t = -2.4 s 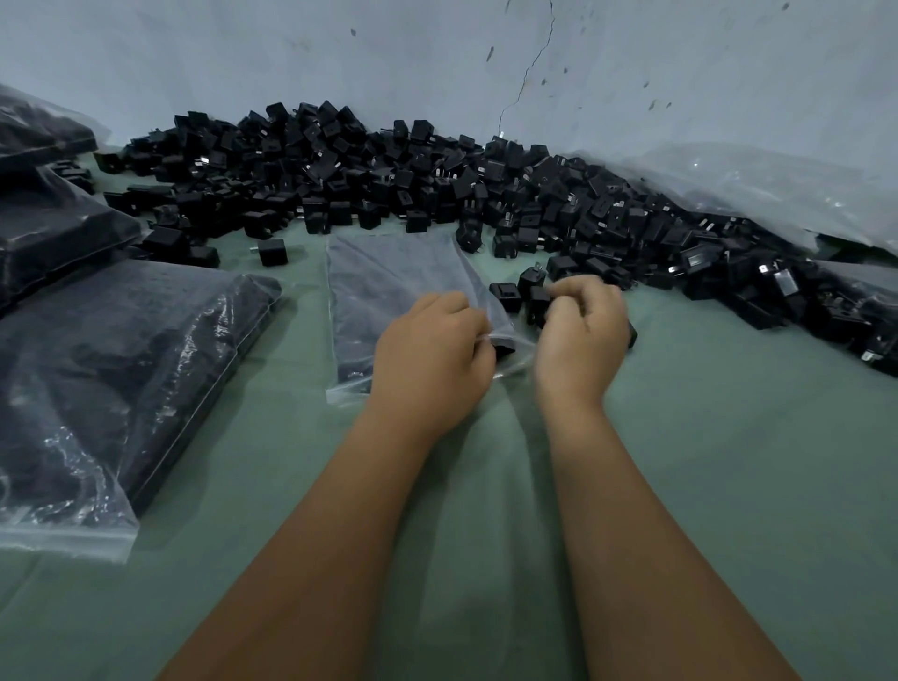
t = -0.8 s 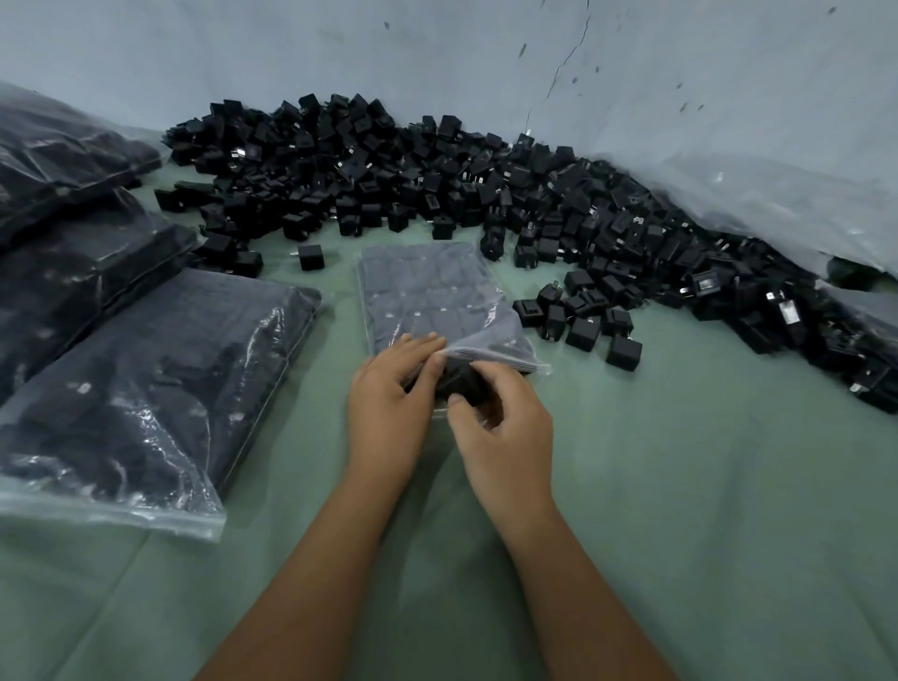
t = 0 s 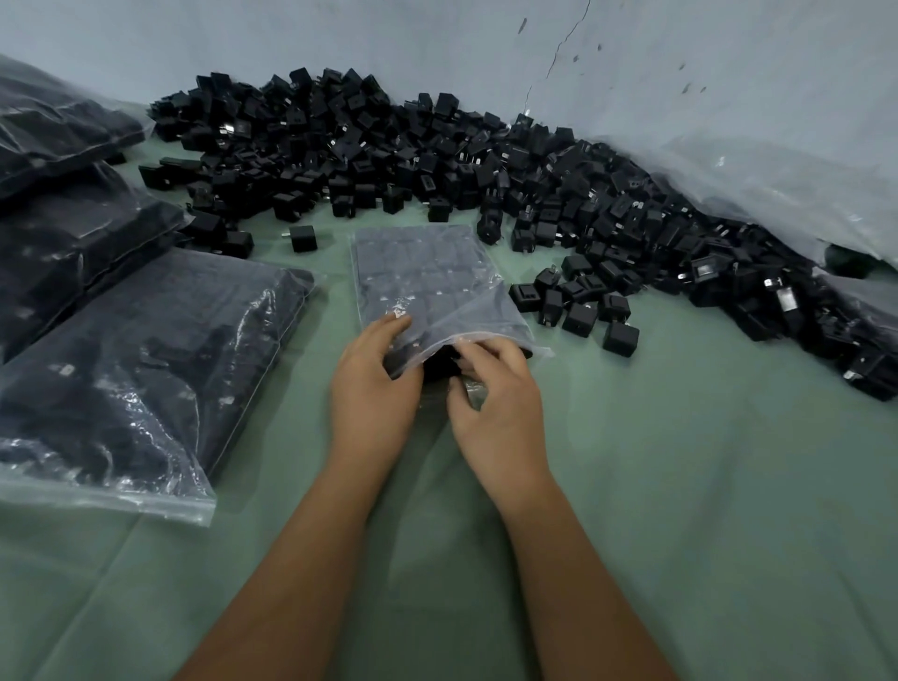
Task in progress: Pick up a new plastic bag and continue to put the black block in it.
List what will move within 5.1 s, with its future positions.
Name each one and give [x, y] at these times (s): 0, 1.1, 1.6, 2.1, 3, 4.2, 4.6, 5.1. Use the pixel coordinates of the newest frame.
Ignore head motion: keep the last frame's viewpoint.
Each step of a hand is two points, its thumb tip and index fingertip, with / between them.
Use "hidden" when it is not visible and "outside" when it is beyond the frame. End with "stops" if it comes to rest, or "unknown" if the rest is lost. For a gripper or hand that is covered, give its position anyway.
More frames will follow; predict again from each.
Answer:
clear zip bag partly filled with black blocks: [432, 298] [428, 291] [426, 287] [417, 287] [430, 303] stops
black plug block: [620, 338] [620, 338] [620, 338] [620, 338] [579, 343] [560, 360] [555, 353] [554, 346]
left hand: [424, 351]/[409, 310] [423, 342]/[421, 335] [413, 339]/[417, 339] [415, 338]/[418, 333] [410, 362]/[423, 340] [410, 367]/[424, 345] [412, 366]/[424, 345] [423, 363]/[427, 346]
right hand: [454, 377]/[447, 336] [411, 303]/[414, 279] [370, 265]/[385, 240] [408, 329]/[387, 317] [574, 352]/[588, 329] [544, 361]/[540, 343] [593, 373]/[566, 364] [595, 359]/[575, 363]

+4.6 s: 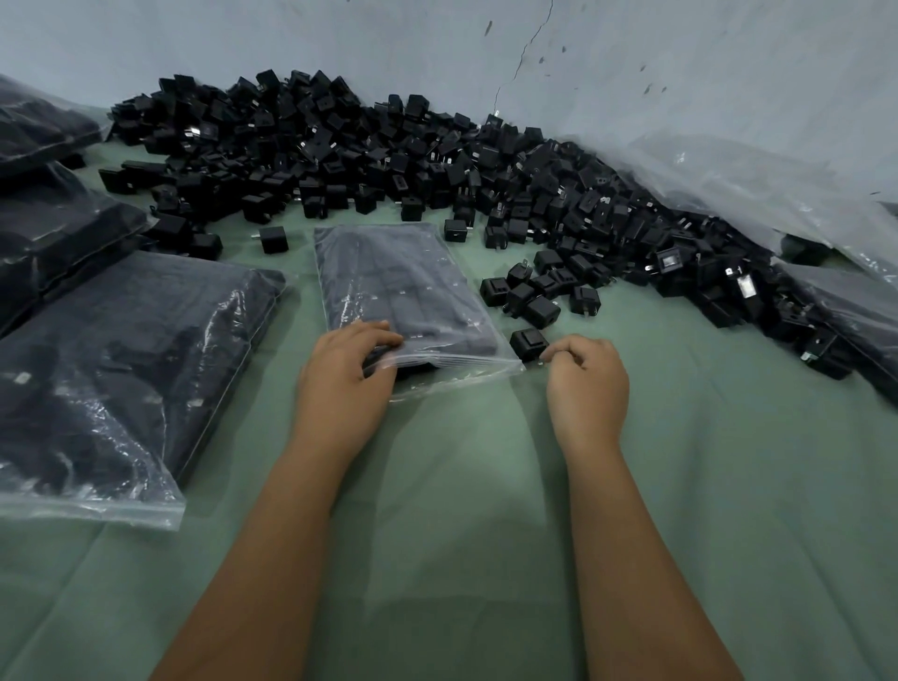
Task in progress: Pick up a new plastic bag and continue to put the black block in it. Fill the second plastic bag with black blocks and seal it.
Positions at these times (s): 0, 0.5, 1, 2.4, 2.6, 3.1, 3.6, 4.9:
clear zip bag partly filled with black blocks: [403, 300] [401, 301] [396, 294] [385, 278] [394, 282] [403, 303] stops
black plug block: [528, 344] [525, 336] [416, 347] hidden hidden hidden hidden hidden
left hand: [387, 362]/[398, 341] [398, 359]/[402, 342] [382, 326]/[404, 323] [388, 321]/[400, 286] [385, 321]/[401, 291] [460, 346]/[458, 290] [578, 300]/[550, 250] [543, 280]/[529, 247]
right hand: [566, 362]/[539, 354] [566, 348]/[546, 353] [464, 361]/[439, 340] unknown

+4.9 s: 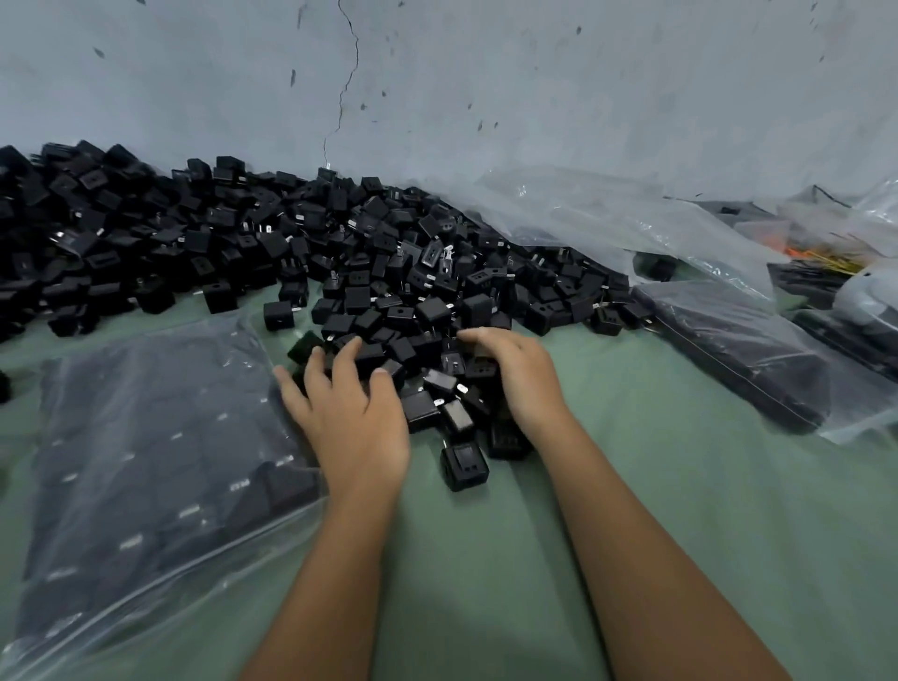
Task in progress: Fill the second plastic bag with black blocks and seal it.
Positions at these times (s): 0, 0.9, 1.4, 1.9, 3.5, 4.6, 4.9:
clear zip bag partly filled with black blocks: [161, 470] [161, 470] [161, 470] [161, 470] [125, 451] [129, 437] [106, 448]
black plug block: hidden hidden hidden [373, 429] [126, 551] [148, 527] hidden
empty clear plastic bag: [547, 229] [546, 226] [581, 267] stops
left hand: [377, 372]/[356, 331] [389, 379]/[373, 348] [400, 381]/[417, 339] [37, 543]/[61, 533] [90, 504]/[111, 514] [88, 519]/[105, 476] [61, 525]/[88, 477]
right hand: [476, 332]/[453, 334] [585, 258]/[579, 287] [538, 378]/[547, 342] [367, 435]/[374, 382] [167, 571]/[124, 567] [108, 549]/[148, 510] unknown

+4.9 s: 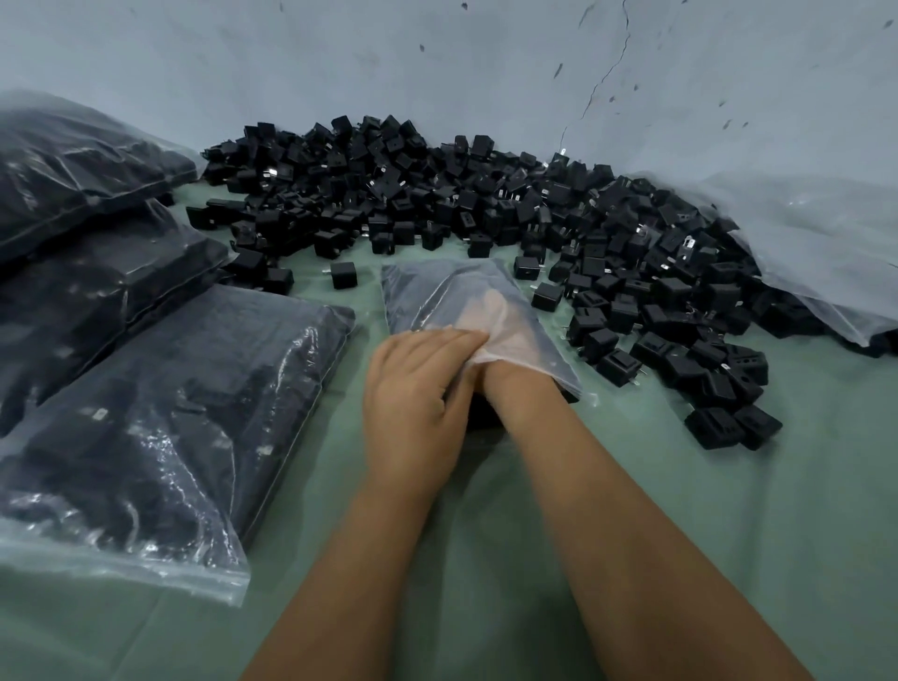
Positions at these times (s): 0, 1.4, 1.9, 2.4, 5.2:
clear zip bag partly filled with black blocks: [467, 320] [464, 327] [466, 339] [469, 339] [464, 324]
black plug block: [617, 366] [617, 366] [639, 379] [642, 382] hidden
left hand: [469, 353]/[475, 331] [474, 371]/[490, 359] [473, 368]/[491, 373] [474, 369]/[492, 377] [475, 372]/[484, 331]

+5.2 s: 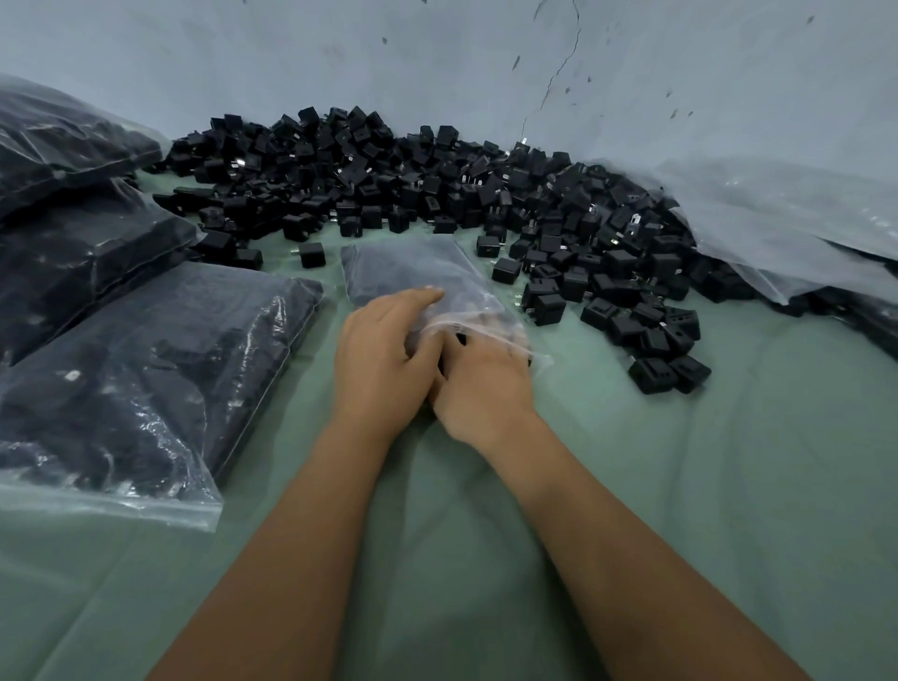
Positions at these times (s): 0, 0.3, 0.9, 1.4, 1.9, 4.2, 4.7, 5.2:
clear zip bag partly filled with black blocks: [424, 291] [422, 286] [428, 299] [430, 290] [426, 284] [407, 273] [405, 272] [411, 282]
black plug block: [651, 375] [651, 375] [616, 353] [587, 335] [440, 327] hidden hidden hidden
left hand: [431, 327]/[439, 291] [428, 330]/[427, 294] [396, 358]/[410, 313] [446, 341]/[453, 315] [408, 308]/[412, 303] [409, 304]/[420, 297] [407, 299]/[419, 294] [387, 299]/[408, 326]

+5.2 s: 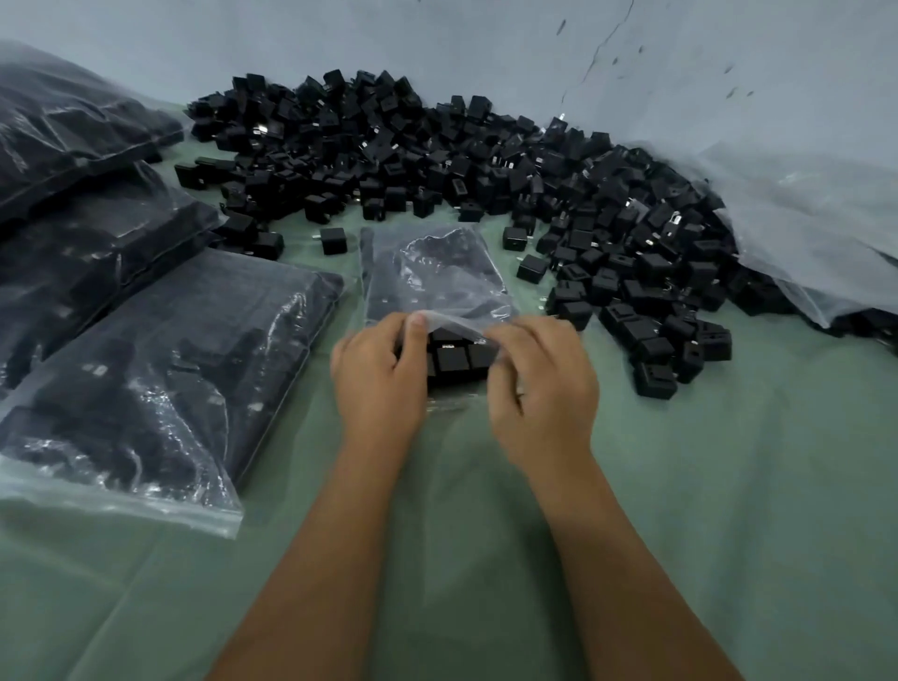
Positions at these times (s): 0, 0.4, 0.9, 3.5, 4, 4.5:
black plug block: [655, 379] [643, 359] [585, 355] hidden hidden hidden
left hand: [409, 311]/[428, 336] [410, 315]/[414, 350] [408, 317]/[422, 347] [428, 315]/[451, 307] [428, 313]/[452, 308] [421, 314]/[447, 327]
right hand: [508, 351]/[491, 328] [624, 372]/[656, 345] [576, 365]/[591, 341] unknown

